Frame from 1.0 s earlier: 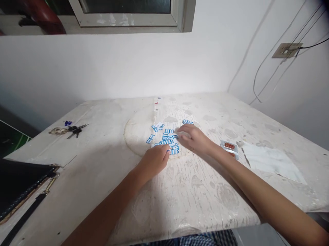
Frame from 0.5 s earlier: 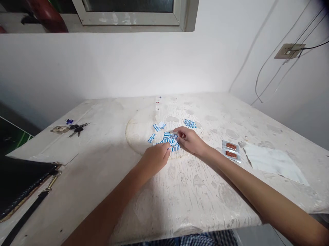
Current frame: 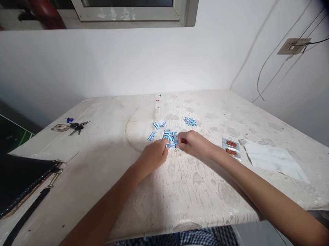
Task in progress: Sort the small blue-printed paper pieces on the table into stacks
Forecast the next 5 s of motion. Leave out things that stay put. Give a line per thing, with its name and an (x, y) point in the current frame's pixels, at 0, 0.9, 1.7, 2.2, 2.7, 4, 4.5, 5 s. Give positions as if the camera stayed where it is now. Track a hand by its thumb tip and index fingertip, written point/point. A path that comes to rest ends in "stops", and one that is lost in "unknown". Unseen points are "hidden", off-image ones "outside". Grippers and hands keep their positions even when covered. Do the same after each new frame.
blue-printed paper piece: hidden hidden (172, 136) (177, 130) (180, 129) (180, 131) (176, 138) hidden
right hand: (178, 146)/(183, 147) (172, 146)/(177, 148) (174, 139)/(169, 134) (178, 132)/(173, 131) (181, 130)/(177, 128) (182, 129)/(180, 129) (178, 142)/(176, 143) (178, 142)/(174, 144)

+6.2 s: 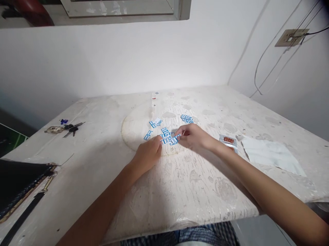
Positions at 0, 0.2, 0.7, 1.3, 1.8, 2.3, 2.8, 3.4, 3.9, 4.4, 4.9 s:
stack of blue-printed paper pieces: (165, 140) (165, 140) (168, 142) (167, 147) stops
left hand: (161, 142)/(162, 144) (161, 143)/(162, 145) (161, 146)/(163, 147) (164, 148)/(163, 151) (163, 144)/(161, 152) stops
right hand: (180, 137)/(175, 138) (176, 140)/(177, 139) (173, 144)/(168, 139) (173, 148)/(175, 150) (172, 148)/(172, 151) stops

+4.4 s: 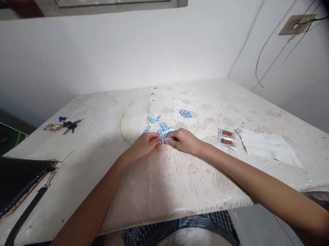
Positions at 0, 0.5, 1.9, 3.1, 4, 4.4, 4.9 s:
stack of blue-printed paper pieces: (166, 141) (166, 141) (158, 132) (162, 139) stops
left hand: (163, 138)/(159, 147) (162, 138)/(159, 148) (155, 132)/(151, 139) (157, 142)/(156, 146) (158, 141)/(157, 145) (158, 142)/(158, 146) (161, 143)/(157, 145)
right hand: (168, 142)/(169, 145) (168, 142)/(169, 145) (173, 140)/(169, 136) (166, 138)/(173, 135) (172, 138)/(173, 140) (172, 140)/(169, 142) (169, 141)/(161, 138)

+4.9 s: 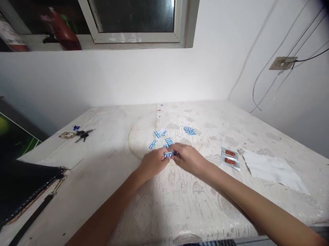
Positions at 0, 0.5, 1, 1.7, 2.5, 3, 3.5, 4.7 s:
stack of blue-printed paper pieces: (170, 154) (169, 154) (169, 155) (169, 155) (169, 155) (169, 155) (168, 155) (165, 146)
left hand: (168, 157)/(164, 159) (166, 155)/(167, 157) (164, 153)/(168, 157) (164, 156)/(164, 161) (164, 157)/(165, 161) (164, 155)/(164, 160) (165, 156)/(163, 160) (161, 144)/(161, 147)
right hand: (176, 156)/(168, 153) (177, 156)/(168, 153) (176, 156)/(167, 154) (177, 156)/(166, 154) (176, 155)/(165, 154) (176, 155)/(165, 155) (174, 155)/(164, 155) (177, 151)/(174, 143)

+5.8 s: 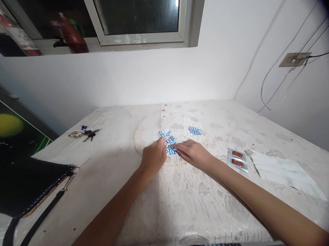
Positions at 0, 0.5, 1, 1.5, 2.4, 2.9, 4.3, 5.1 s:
stack of blue-printed paper pieces: (170, 146) (173, 149) (174, 154) (174, 154) (175, 153) (173, 149) (174, 153) (174, 152)
blue-printed paper piece: (175, 147) (183, 139) (179, 153) hidden hidden hidden hidden hidden
left hand: (165, 143)/(165, 144) (169, 150)/(168, 154) (171, 155)/(170, 157) (170, 156)/(169, 158) (171, 155)/(170, 158) (168, 149)/(169, 151) (171, 154)/(169, 158) (169, 156)/(170, 159)
right hand: (180, 151)/(172, 146) (188, 141)/(182, 131) (179, 151)/(184, 150) (175, 152)/(182, 155) (177, 155)/(177, 155) (183, 146)/(179, 141) (181, 151)/(184, 153) (176, 152)/(177, 149)

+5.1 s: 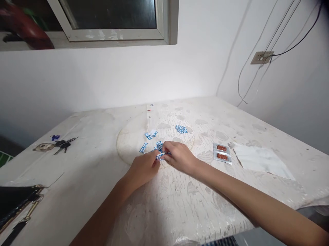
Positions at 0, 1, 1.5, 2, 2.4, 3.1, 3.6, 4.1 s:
blue-printed paper piece: hidden (159, 144) (162, 146) (163, 156) hidden hidden hidden hidden
right hand: (162, 156)/(163, 153) (161, 149)/(154, 139) (166, 147)/(161, 140) (170, 159)/(167, 161) (166, 158)/(166, 159) (162, 157)/(162, 156) (167, 147)/(164, 141) (170, 147)/(160, 139)

